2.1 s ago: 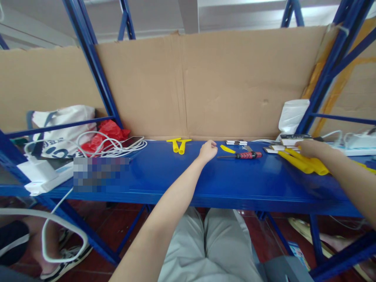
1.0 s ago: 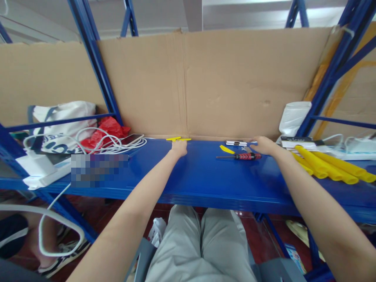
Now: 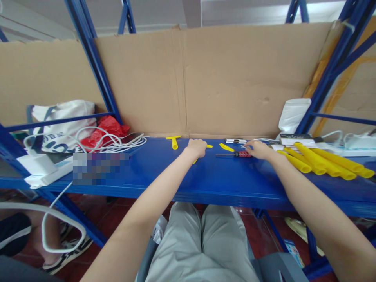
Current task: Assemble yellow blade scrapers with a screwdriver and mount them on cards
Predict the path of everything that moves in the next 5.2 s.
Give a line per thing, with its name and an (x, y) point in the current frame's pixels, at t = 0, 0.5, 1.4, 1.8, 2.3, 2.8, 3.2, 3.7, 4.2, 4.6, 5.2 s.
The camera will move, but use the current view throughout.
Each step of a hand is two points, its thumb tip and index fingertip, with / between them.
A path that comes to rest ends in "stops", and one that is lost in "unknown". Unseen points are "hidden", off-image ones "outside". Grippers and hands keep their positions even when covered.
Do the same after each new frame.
yellow scraper handle: (200, 154) (204, 150) (203, 151) (203, 151) (203, 150) (204, 150) (204, 150) (204, 150) (200, 151) (206, 148) (201, 152)
red and black screwdriver: (241, 154) (241, 154) (251, 156) stops
metal scraper blade: (248, 148) (248, 148) (248, 148) (248, 148) (248, 148) (249, 148) (249, 148) (249, 146) (225, 143) (219, 141) (218, 142)
left hand: (203, 149)/(204, 148) (203, 151)/(205, 145) (201, 153)/(204, 150) (201, 151)/(204, 149) (202, 150)/(205, 149) (203, 150)/(206, 149) (204, 149)/(206, 147) (202, 151)/(206, 148) (203, 152)/(209, 145) (208, 150)/(213, 140) (210, 150)/(217, 142)
right hand: (246, 148)/(242, 147) (243, 150)/(240, 151) (254, 152)/(251, 156) (254, 144)/(254, 148) (249, 151)/(251, 149) (248, 151)/(253, 148) (248, 150)/(253, 149) (247, 141)/(249, 145) (225, 142)/(230, 141) (222, 143)/(226, 140) (219, 146)/(222, 148)

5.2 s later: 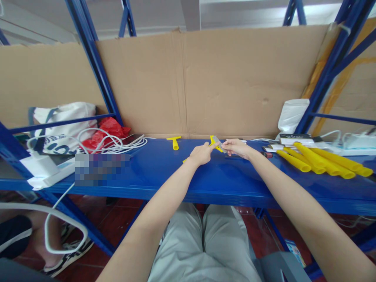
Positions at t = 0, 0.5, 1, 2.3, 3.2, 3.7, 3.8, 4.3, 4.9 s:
metal scraper blade: (219, 143) (219, 141) (218, 142) (219, 145) (227, 150) (218, 146) stops
yellow blade clamp plate: (227, 148) (227, 148) (227, 148) (227, 148) (227, 148) (227, 148) (227, 148) (226, 147) (235, 136)
left hand: (211, 150)/(218, 143) (209, 149)/(218, 144) (208, 150)/(219, 143) (208, 154)/(219, 146) (216, 155)/(225, 147) (212, 152)/(216, 144) stops
right hand: (219, 147)/(222, 148) (220, 146)/(222, 148) (219, 145)/(222, 146) (219, 150)/(221, 149) (222, 145)/(225, 146) (236, 147)/(234, 149) (233, 149)/(233, 151) (230, 149)/(231, 150) (239, 131)/(237, 131)

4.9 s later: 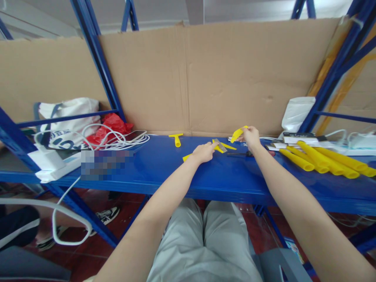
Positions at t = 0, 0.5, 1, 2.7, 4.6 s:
metal scraper blade: (220, 146) (220, 146) (224, 147) (225, 145) (228, 147)
yellow blade clamp plate: (238, 134) (231, 137) (222, 144) (222, 146) (225, 148)
right hand: (241, 129)/(239, 129) (226, 135)/(229, 135) (214, 140)/(223, 144) (248, 146)/(247, 146) unknown

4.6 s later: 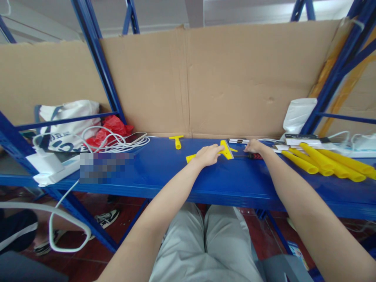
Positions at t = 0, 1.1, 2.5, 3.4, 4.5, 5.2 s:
red and black screwdriver: (254, 156) (254, 156) (254, 156) (254, 156) (232, 149) (227, 149)
yellow blade clamp plate: (226, 150) (228, 152) (221, 151) (219, 153) (220, 146) (220, 146)
left hand: (219, 154)/(223, 151) (220, 155)/(224, 152) (213, 155)/(219, 149) (212, 157)/(217, 151) (213, 151)/(217, 142) (214, 152)/(218, 143)

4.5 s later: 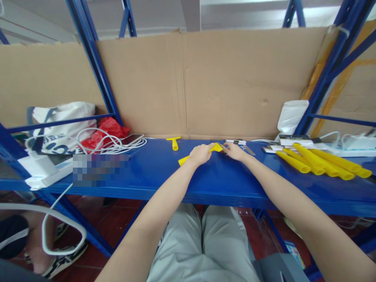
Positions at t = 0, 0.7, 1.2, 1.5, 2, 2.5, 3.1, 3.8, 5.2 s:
yellow blade clamp plate: (216, 146) (217, 147) (217, 147) (217, 147) (217, 147) (217, 147) (217, 147) (209, 133) (210, 142)
left hand: (210, 152)/(213, 143) (210, 152)/(214, 144) (210, 153)/(214, 144) (211, 153)/(215, 144) (210, 153)/(215, 144) (210, 153)/(215, 145) (210, 154)/(215, 145) (214, 140)/(211, 140) (214, 149)/(214, 148)
right hand: (223, 147)/(222, 146) (248, 149)/(244, 148) (244, 147)/(243, 147) (244, 148)/(243, 148) (244, 149)/(243, 149) (246, 149)/(244, 150) (247, 151)/(244, 150) (225, 136)/(225, 138) (218, 144)/(219, 145)

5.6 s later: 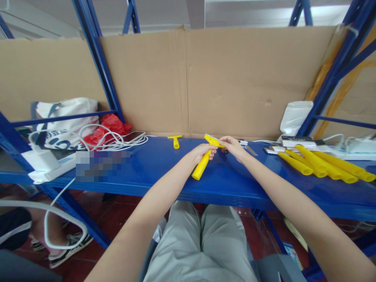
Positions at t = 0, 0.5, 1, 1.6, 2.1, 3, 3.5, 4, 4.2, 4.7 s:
red and black screwdriver: (223, 150) (223, 150) (223, 150) (223, 150) (223, 147) (234, 135) stops
yellow blade clamp plate: (213, 141) (213, 141) (212, 141) (211, 140) (204, 141) (200, 143) stops
left hand: (217, 149)/(217, 147) (216, 149)/(217, 147) (217, 148)/(217, 147) (215, 148)/(215, 146) (207, 147)/(207, 145) (204, 148)/(205, 147) stops
right hand: (219, 142)/(219, 142) (219, 143)/(221, 142) (218, 145)/(221, 142) (219, 144)/(221, 141) (223, 151)/(227, 149) (246, 126)/(247, 133) (242, 126)/(245, 134) stops

